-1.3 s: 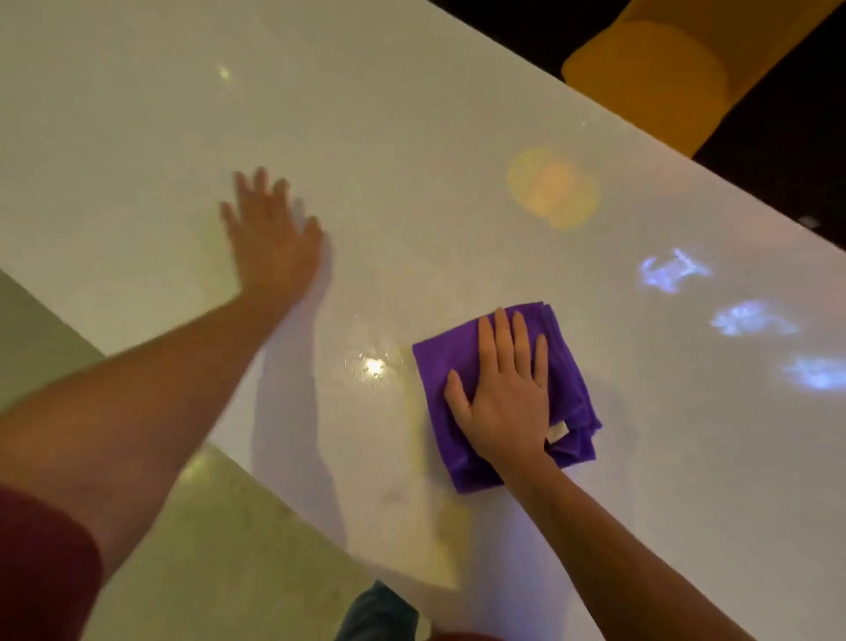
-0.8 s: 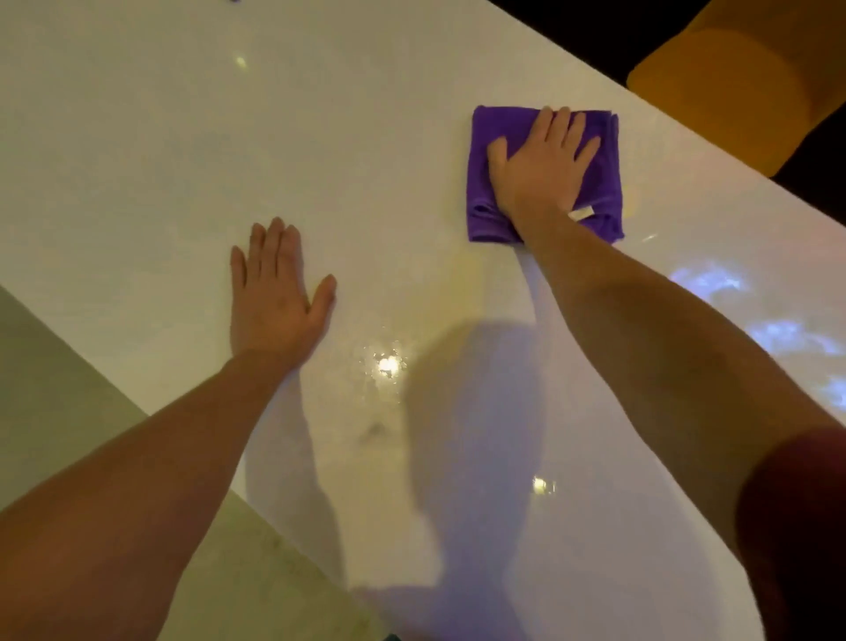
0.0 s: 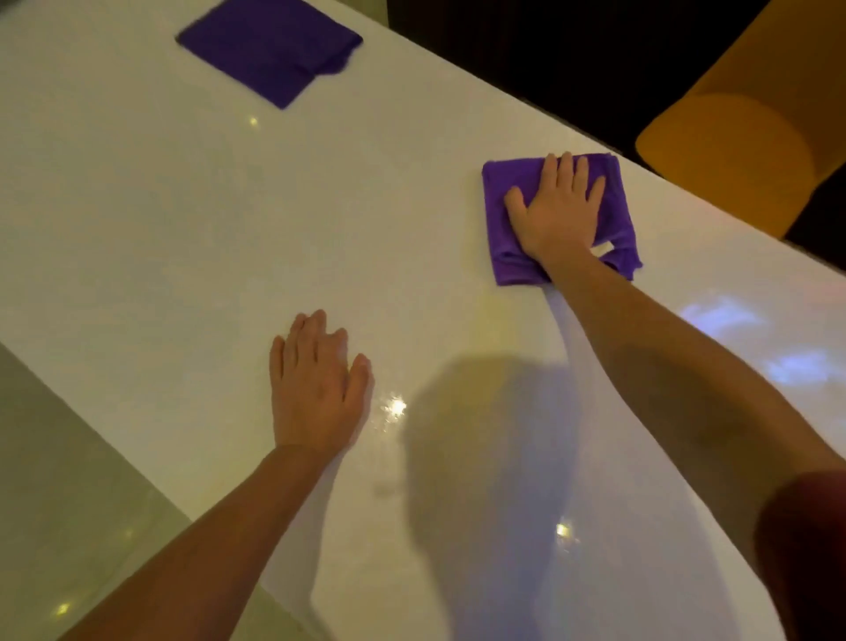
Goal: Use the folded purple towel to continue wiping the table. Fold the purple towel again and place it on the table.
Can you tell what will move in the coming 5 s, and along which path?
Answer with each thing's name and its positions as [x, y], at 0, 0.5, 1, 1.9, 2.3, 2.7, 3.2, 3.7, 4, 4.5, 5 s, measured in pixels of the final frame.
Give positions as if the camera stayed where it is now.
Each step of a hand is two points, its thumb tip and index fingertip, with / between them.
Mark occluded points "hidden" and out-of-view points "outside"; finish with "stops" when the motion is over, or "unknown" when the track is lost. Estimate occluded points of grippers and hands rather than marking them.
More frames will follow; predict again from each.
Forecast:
folded purple towel with white tag: [559, 218] [374, 242] [531, 528] outside outside outside outside outside outside outside outside
left hand: [351, 355]/[331, 327] [278, 302]/[246, 273] [275, 326]/[248, 295] [601, 619]/[574, 552] [548, 633]/[594, 585] outside/[116, 498] outside outside outside outside outside
right hand: [515, 186]/[555, 160] [316, 231]/[343, 192] [465, 512]/[480, 442] outside/[649, 588] [622, 584]/[629, 497] outside/[633, 461] outside outside outside outside outside

